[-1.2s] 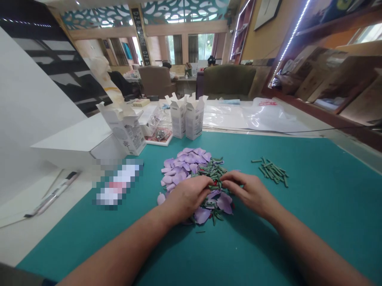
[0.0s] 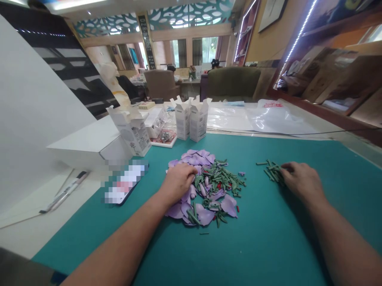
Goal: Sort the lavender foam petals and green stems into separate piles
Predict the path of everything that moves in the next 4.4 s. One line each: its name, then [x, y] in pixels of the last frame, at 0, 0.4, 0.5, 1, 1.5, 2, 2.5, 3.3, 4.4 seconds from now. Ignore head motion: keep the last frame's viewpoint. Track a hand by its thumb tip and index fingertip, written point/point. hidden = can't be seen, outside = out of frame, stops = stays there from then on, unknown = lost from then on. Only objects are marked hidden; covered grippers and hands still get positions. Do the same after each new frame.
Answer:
short green stem: hidden hidden hidden hidden [205, 180] [244, 169] [284, 169] hidden hidden
left hand: [193, 174]/[198, 175] [194, 178]/[200, 173] [193, 178]/[198, 175] [194, 181]/[193, 183] [204, 178]/[199, 189] [209, 185]/[206, 192] [198, 189]/[199, 195] [192, 207]/[196, 206] [212, 191]/[204, 196]

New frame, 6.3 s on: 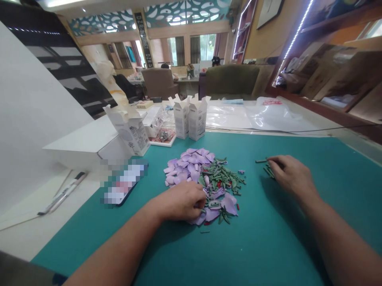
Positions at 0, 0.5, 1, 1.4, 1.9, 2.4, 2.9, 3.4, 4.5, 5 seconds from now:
short green stem: hidden [214, 196] [272, 161] [284, 163] hidden hidden hidden hidden hidden hidden
short green stem: hidden hidden hidden hidden hidden [217, 188] [255, 159] [276, 165] hidden hidden
left hand: [196, 209]/[197, 211] [215, 197]/[212, 192] [192, 180]/[194, 182] [193, 187]/[196, 187] [192, 189]/[194, 189] [210, 192]/[211, 190] [194, 195]/[194, 195] [193, 178]/[194, 181] [213, 174]/[212, 175] [229, 174]/[229, 175]
right hand: [269, 161]/[265, 163] [218, 197]/[215, 200] [274, 162]/[277, 163] [286, 164]/[287, 165] [284, 163]/[284, 164] [226, 186]/[221, 185] [257, 165]/[261, 172] [276, 163]/[284, 173] [265, 160]/[265, 165] [242, 170]/[236, 168]

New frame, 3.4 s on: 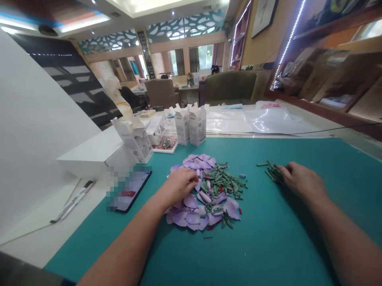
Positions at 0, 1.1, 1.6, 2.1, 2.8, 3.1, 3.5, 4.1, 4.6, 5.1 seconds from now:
short green stem: hidden hidden [235, 175] [271, 162] hidden hidden hidden hidden hidden hidden
short green stem: hidden hidden hidden hidden hidden hidden [231, 175] [264, 160] [284, 166] hidden
left hand: [195, 183]/[197, 186] [215, 178]/[214, 180] [230, 178]/[230, 179] [219, 172]/[221, 173] [214, 181]/[216, 182] [213, 180]/[214, 183] [222, 177]/[225, 178] [224, 173]/[226, 173] [219, 175]/[220, 176] [216, 180]/[215, 184]
right hand: [277, 166]/[286, 176] [266, 163]/[267, 169] [242, 174]/[236, 172] [272, 162]/[271, 165] [272, 165]/[270, 166] [270, 164]/[266, 166] [245, 172]/[239, 171] [268, 164]/[265, 166] [285, 166]/[282, 168] [270, 165]/[267, 167]

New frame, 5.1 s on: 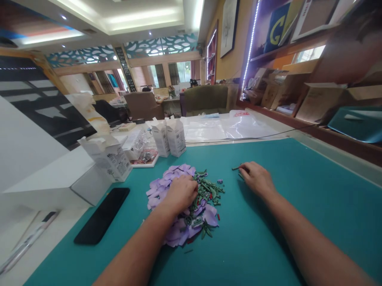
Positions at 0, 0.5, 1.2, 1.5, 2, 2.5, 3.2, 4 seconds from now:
short green stem: hidden hidden [235, 166] [254, 166] hidden hidden hidden hidden
short green stem: hidden hidden hidden hidden hidden hidden [210, 183] [255, 167]
left hand: [194, 191]/[195, 194] [190, 188]/[191, 190] [201, 184]/[203, 186] [199, 185]/[202, 187] [200, 184]/[205, 184] [199, 187]/[201, 189] [205, 185]/[208, 185] [198, 187]/[201, 188]
right hand: [241, 169]/[239, 171] [235, 170]/[233, 172] [237, 169]/[235, 170] [256, 168]/[254, 169] [251, 167]/[247, 167] [242, 168]/[238, 170] [215, 185]/[211, 186] [256, 167]/[255, 168]

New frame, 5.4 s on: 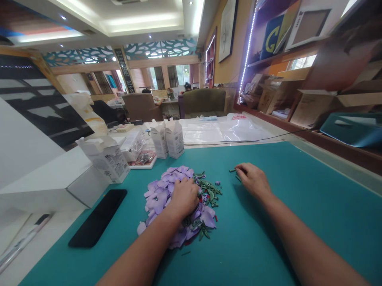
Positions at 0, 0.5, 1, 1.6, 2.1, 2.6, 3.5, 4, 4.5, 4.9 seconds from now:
small bunch of green stems: hidden hidden hidden [203, 193] [202, 194] [202, 191] [246, 173] [245, 172] hidden hidden
left hand: [195, 196]/[195, 195] [194, 198]/[194, 195] [193, 193]/[195, 196] [195, 193]/[195, 198] [195, 195]/[195, 197] [195, 194]/[195, 195] [203, 198]/[204, 202] [195, 189]/[198, 192] [196, 188]/[203, 187] [189, 182]/[196, 182]
right hand: [237, 169]/[235, 171] [232, 171]/[230, 173] [218, 181]/[215, 183] [205, 196]/[205, 201] [204, 196]/[204, 201] [204, 195]/[204, 198] [245, 171]/[247, 175] [244, 171]/[246, 175] [216, 185]/[211, 186] [214, 188]/[211, 189]

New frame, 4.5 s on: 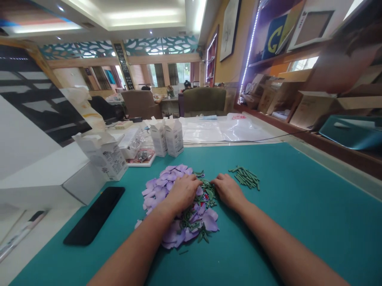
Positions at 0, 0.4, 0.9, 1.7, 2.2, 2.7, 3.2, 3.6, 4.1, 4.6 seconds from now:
short green stem: hidden hidden [207, 183] [244, 170] hidden hidden hidden hidden hidden hidden
short green stem: hidden hidden hidden hidden [206, 183] [219, 181] [247, 171] [242, 169] hidden hidden
left hand: [195, 187]/[202, 186] [188, 180]/[195, 180] [197, 188]/[204, 186] [199, 191]/[202, 194] [196, 187]/[201, 190] [187, 181]/[190, 181] [183, 185]/[187, 185] [184, 182]/[186, 181] [180, 188]/[182, 188] [176, 177]/[175, 177]
right hand: [214, 184]/[210, 185] [213, 188]/[209, 189] [213, 189]/[212, 190] [245, 170]/[246, 172] [211, 188]/[211, 189] [222, 181]/[221, 182] [248, 171]/[249, 173] [243, 169]/[243, 171] [227, 175]/[226, 178] [220, 180]/[220, 183]

